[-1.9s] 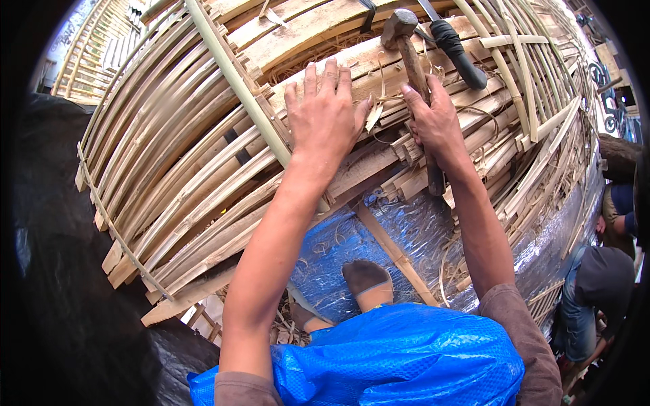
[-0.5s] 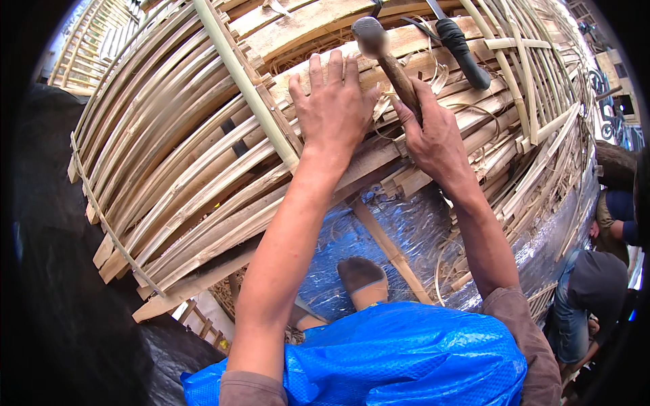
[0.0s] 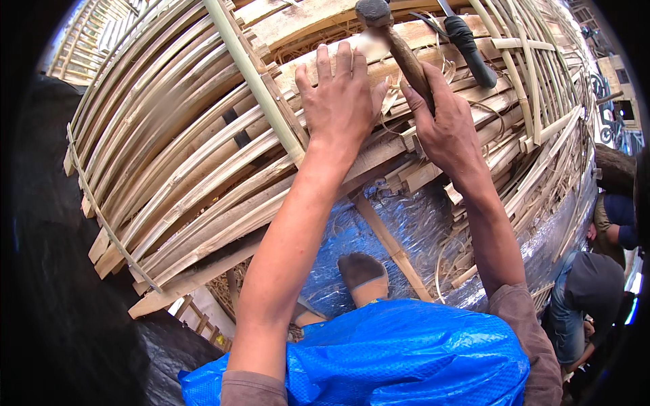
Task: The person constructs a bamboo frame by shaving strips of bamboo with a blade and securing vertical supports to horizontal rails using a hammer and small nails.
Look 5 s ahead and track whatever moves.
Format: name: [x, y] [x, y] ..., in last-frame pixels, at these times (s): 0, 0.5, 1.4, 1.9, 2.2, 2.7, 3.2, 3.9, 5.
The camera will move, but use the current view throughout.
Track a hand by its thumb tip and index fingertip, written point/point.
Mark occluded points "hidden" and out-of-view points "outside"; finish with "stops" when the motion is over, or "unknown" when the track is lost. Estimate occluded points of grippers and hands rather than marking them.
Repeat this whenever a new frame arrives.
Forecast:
hammer with wooden handle: [406, 61] [395, 70] [413, 56] [399, 69] [401, 72] [417, 62] [406, 64] [421, 64] [417, 61]

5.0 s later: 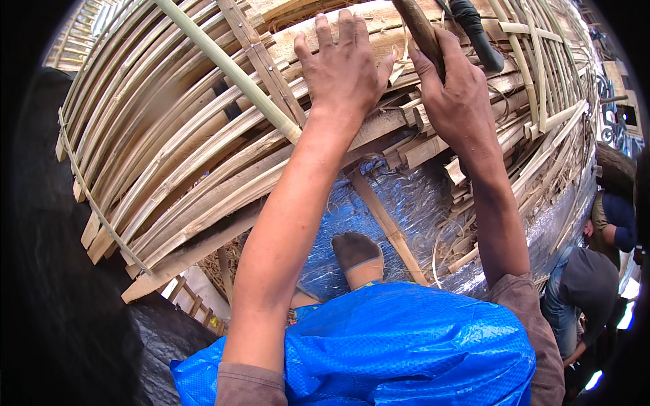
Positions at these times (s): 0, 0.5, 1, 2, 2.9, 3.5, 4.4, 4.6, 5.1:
hammer with wooden handle: [421, 32] [413, 35] [407, 41] [408, 39] [430, 30] [435, 28] [419, 48] stops
green bamboo strip: [235, 71] [235, 71] [235, 71] [235, 71] [235, 71] [235, 71] [215, 49] [240, 35] [248, 44]
left hand: [389, 56]/[356, 16] [388, 57]/[357, 17] [391, 56]/[359, 17] [390, 57]/[359, 19] [375, 47]/[357, 12] [376, 34]/[371, 27] [224, 57]/[221, 50] [224, 40]/[236, 37] [236, 28]/[248, 31]
right hand: [414, 54]/[424, 42] [409, 62]/[418, 51] [408, 61]/[418, 48] [410, 63]/[418, 51] [417, 46]/[423, 50] [420, 45]/[427, 53] [303, 146]/[320, 122] [307, 144]/[319, 120] [296, 125]/[318, 118]

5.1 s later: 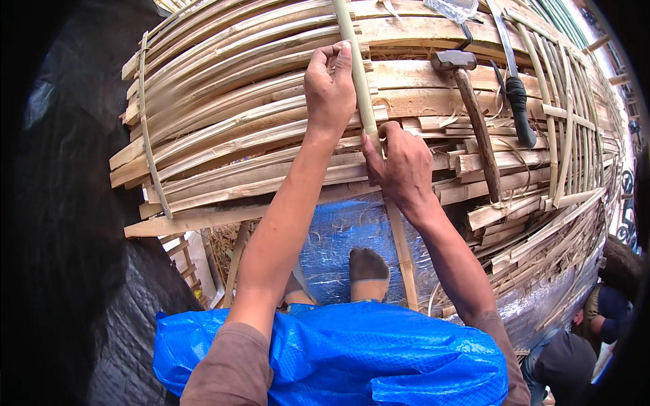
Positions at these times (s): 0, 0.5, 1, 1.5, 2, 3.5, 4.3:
green bamboo strip: [356, 63] [358, 80] [359, 79] [359, 79] [352, 57] [360, 78] [357, 82]
left hand: [349, 46]/[353, 51] [319, 93]/[313, 85] [346, 150]/[339, 149] [338, 137]/[328, 123] [350, 127]/[342, 121] [369, 160]/[367, 150] [366, 159]/[369, 150]
right hand: [364, 140]/[383, 140] [369, 146]/[385, 151] [371, 142]/[387, 149] [370, 139]/[384, 154] [368, 148]/[363, 127] [369, 147]/[367, 121] [388, 144]/[366, 124]

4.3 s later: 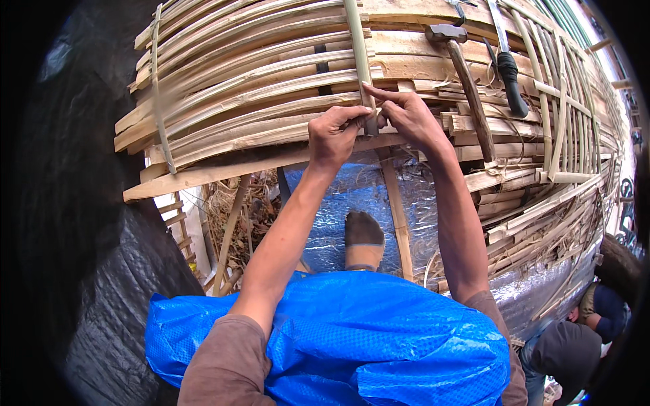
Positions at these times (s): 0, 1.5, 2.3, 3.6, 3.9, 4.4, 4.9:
hammer with wooden handle: [466, 81] [466, 81] [466, 81] [411, 141] [412, 146] [415, 144] [460, 81]
left hand: [365, 118]/[367, 108] [368, 121]/[374, 114] [366, 120]/[372, 114] [372, 119]/[360, 96] [374, 119]/[359, 96] [371, 120]/[367, 107] [368, 125]/[370, 119]
right hand: [385, 104]/[365, 87] [381, 104]/[365, 88] [398, 102]/[393, 73] [409, 188]/[424, 157] [409, 188]/[425, 159] [406, 184]/[419, 163] [448, 125]/[465, 109]

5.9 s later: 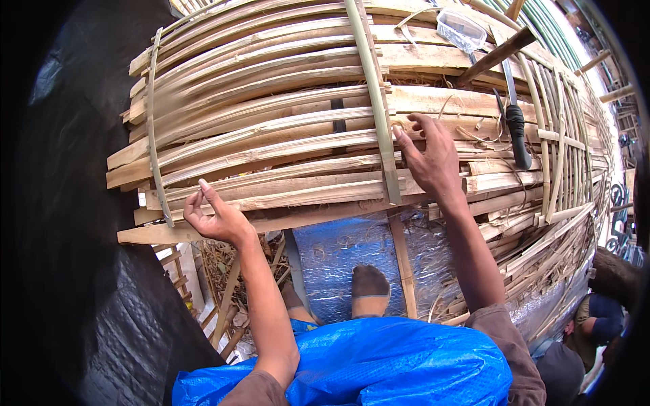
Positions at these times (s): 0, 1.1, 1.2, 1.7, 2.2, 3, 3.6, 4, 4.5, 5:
green bamboo strip: [375, 93] [377, 86] [377, 86] [384, 50] [383, 49] [386, 48] [390, 39] [378, 44] stops
slatted bamboo frame: [262, 101] [258, 94] [255, 93] [270, 53] [269, 54] [268, 56] [273, 48] [268, 52] [268, 59] [271, 59]
left hand: [203, 184]/[199, 191] [170, 198]/[175, 209] [162, 200]/[167, 211] [178, 124]/[174, 134] [213, 117]/[213, 127] [174, 116]/[178, 124] [204, 105]/[201, 103] [212, 101]/[211, 100] [238, 94]/[239, 91] [378, 153]/[378, 125]
right hand: [399, 131]/[414, 118] [369, 129]/[382, 135] [371, 126]/[383, 132] [371, 65]/[388, 80] [367, 60]/[390, 72] [370, 61]/[386, 62] [379, 55]/[395, 57] [376, 54]/[387, 58] [377, 50]/[392, 47] [373, 48]/[389, 47]

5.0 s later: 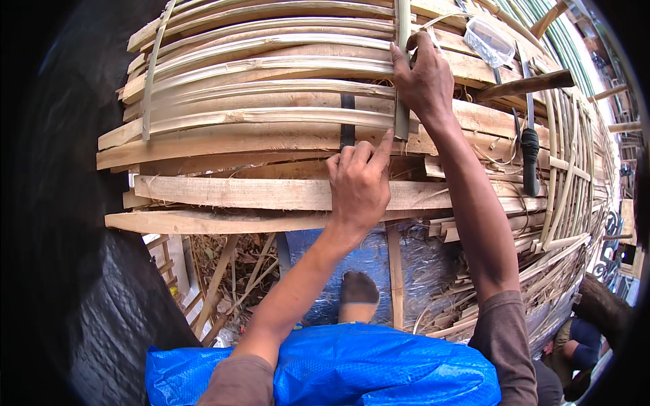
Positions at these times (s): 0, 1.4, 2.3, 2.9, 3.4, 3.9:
hammer with wooden handle: [522, 86] [522, 86] [510, 96] [511, 112] [486, 38] [446, 13]
green bamboo strip: [403, 45] [399, 46] [403, 43] [406, 34] [404, 26] [401, 27]
slatted bamboo frame: [278, 45] [285, 25] stops
left hand: [384, 160]/[389, 130] [398, 113]/[402, 104] [399, 114]/[404, 111] [406, 117]/[405, 116] stops
right hand: [394, 46]/[410, 47] [383, 46]/[406, 47] [526, 90]/[528, 98] [548, 149]/[544, 137] [508, 83]/[512, 71] [464, 49]/[472, 36]

